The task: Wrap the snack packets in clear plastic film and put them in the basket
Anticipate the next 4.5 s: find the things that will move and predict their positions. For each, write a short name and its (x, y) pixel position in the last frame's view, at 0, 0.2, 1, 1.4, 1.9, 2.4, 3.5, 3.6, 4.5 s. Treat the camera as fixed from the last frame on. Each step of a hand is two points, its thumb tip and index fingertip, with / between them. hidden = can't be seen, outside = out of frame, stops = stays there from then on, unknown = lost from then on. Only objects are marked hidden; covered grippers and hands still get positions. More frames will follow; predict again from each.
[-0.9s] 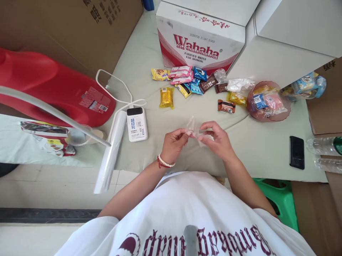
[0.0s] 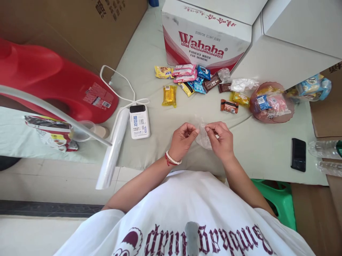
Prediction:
clear plastic film sheet: (203, 135) (201, 136) (204, 135) (203, 132) (202, 135) (203, 136) (196, 133) (195, 133) (200, 133)
left hand: (201, 130)/(197, 133) (203, 128)/(200, 130) (199, 128)/(199, 132) (187, 112)/(183, 119) (201, 131)/(197, 135) (200, 131)/(198, 137) (176, 117)/(177, 125) (176, 117)/(177, 124) (182, 131)/(189, 128)
right hand: (206, 128)/(203, 129) (203, 133)/(198, 131) (209, 127)/(209, 129) (220, 124)/(222, 127) (217, 125)/(219, 128) (218, 129)/(212, 140) (222, 122)/(224, 127) (222, 120)/(222, 126) unknown

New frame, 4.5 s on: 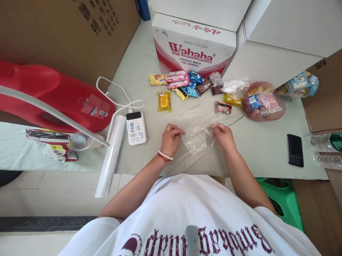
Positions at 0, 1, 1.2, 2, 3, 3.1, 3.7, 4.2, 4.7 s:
orange-brown snack packet: (223, 108) (223, 108) (219, 106) (191, 135) stops
dark blue snack packet: (196, 77) (196, 77) (196, 77) (194, 76) (196, 133) (193, 136) (196, 136) (196, 136) (199, 135)
left hand: (178, 134)/(184, 131) (183, 157)/(182, 133) (183, 158)/(183, 133) (181, 160)/(182, 132) (176, 148)/(178, 135) (176, 149)/(178, 136) (166, 153)/(170, 154) (169, 124)/(168, 118) (193, 139)/(199, 135)

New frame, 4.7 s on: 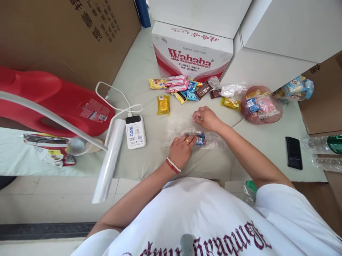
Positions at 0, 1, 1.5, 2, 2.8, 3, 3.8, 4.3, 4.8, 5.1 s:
clear plastic film sheet: (196, 137) (192, 139) (200, 140) (200, 140) (273, 109) (272, 109) (268, 108) (264, 106) stops
dark blue snack packet: (199, 139) (191, 139) (200, 139) (200, 140) (271, 112) hidden hidden hidden hidden hidden
clear plastic film sheet: (228, 90) (228, 90) (228, 90) (228, 90) (228, 90) (228, 90) (227, 91) (210, 119) (200, 140) (195, 138)
left hand: (192, 143)/(198, 138) (179, 141)/(177, 143) (195, 138)/(199, 135) (197, 139)/(194, 133) (184, 152)/(184, 143) (168, 159)/(169, 154) (166, 161)/(168, 159) (181, 150)/(181, 150) (195, 144)/(192, 145) (187, 141)/(183, 144)
right hand: (195, 121)/(194, 122) (192, 147)/(186, 150) (205, 139)/(203, 133) (202, 135)/(198, 136) (274, 114)/(282, 102) unknown

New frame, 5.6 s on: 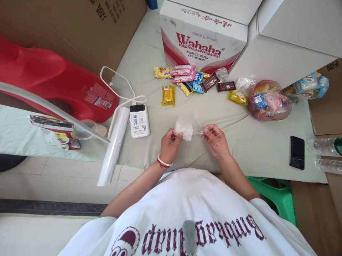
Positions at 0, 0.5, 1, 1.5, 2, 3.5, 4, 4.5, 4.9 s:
clear plastic film sheet: (186, 129) (197, 136) (200, 136) (206, 141) (217, 132) (202, 133) (207, 146) (203, 139) (206, 137)
left hand: (183, 134)/(180, 138) (195, 132)/(192, 128) (196, 129)/(200, 132) (196, 137)/(190, 137) (210, 128)/(203, 133) (197, 140)/(191, 131) (197, 126)/(194, 134) (180, 125)/(174, 125) (192, 128)/(190, 115)
right hand: (203, 130)/(205, 131) (214, 134)/(216, 136) (216, 127)/(217, 131) (226, 127)/(228, 130) (225, 142)/(226, 142) (210, 128)/(211, 130) (222, 128)/(221, 129) (230, 127)/(228, 128) (219, 137)/(219, 124)

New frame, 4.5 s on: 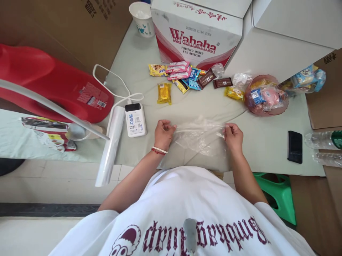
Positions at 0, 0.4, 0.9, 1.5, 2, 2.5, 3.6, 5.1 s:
clear plastic film sheet: (200, 137) (203, 134) (199, 126) (199, 121) (197, 121) (203, 123) stops
dark brown snack packet: (222, 82) (222, 82) (222, 82) (222, 82) (222, 82) (218, 82) (205, 83) (204, 118)
dark brown snack packet: (206, 79) (206, 79) (206, 79) (206, 79) (206, 79) (206, 79) (204, 81) (204, 121)
left hand: (177, 123)/(171, 122) (189, 126)/(187, 112) (176, 103)/(172, 102) (185, 135)/(181, 115) (188, 132)/(188, 120) (185, 135)/(182, 119) (185, 135)/(181, 119) (179, 131)/(179, 133)
right hand: (228, 124)/(226, 125) (217, 134)/(217, 121) (219, 110)/(218, 113) (225, 129)/(227, 120) (215, 111)/(216, 106) (222, 86)/(218, 81) (210, 85)/(207, 77) (224, 138)/(221, 139)

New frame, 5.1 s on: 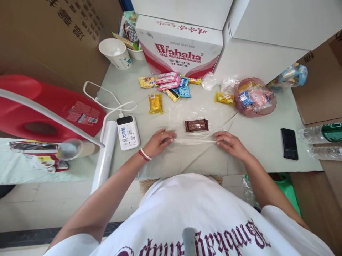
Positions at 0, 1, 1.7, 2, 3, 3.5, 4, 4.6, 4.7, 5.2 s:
clear plastic film sheet: (195, 128) (193, 122) (196, 124) (197, 125) (188, 122) (264, 99) (262, 93) (260, 86) stops
dark brown snack packet: (197, 124) (198, 123) (195, 123) (196, 122) (189, 121) (265, 98) (263, 92) (260, 85) stops
dark brown snack packet: (197, 127) (198, 126) (195, 125) (196, 124) (188, 123) (265, 101) (262, 94) (260, 88) stops
left hand: (172, 140)/(173, 141) (190, 125)/(196, 123) (181, 121)/(177, 118) (187, 123)/(187, 126) (189, 125)/(186, 125) (190, 148)/(189, 140) (153, 165)/(153, 162) (149, 166)/(152, 165) (148, 168)/(151, 167) (145, 169)/(148, 168)
right hand: (217, 142)/(215, 143) (196, 112)/(195, 112) (197, 133)/(190, 127) (196, 136)/(192, 129) (193, 136)/(188, 124) (258, 104)/(274, 94) unknown

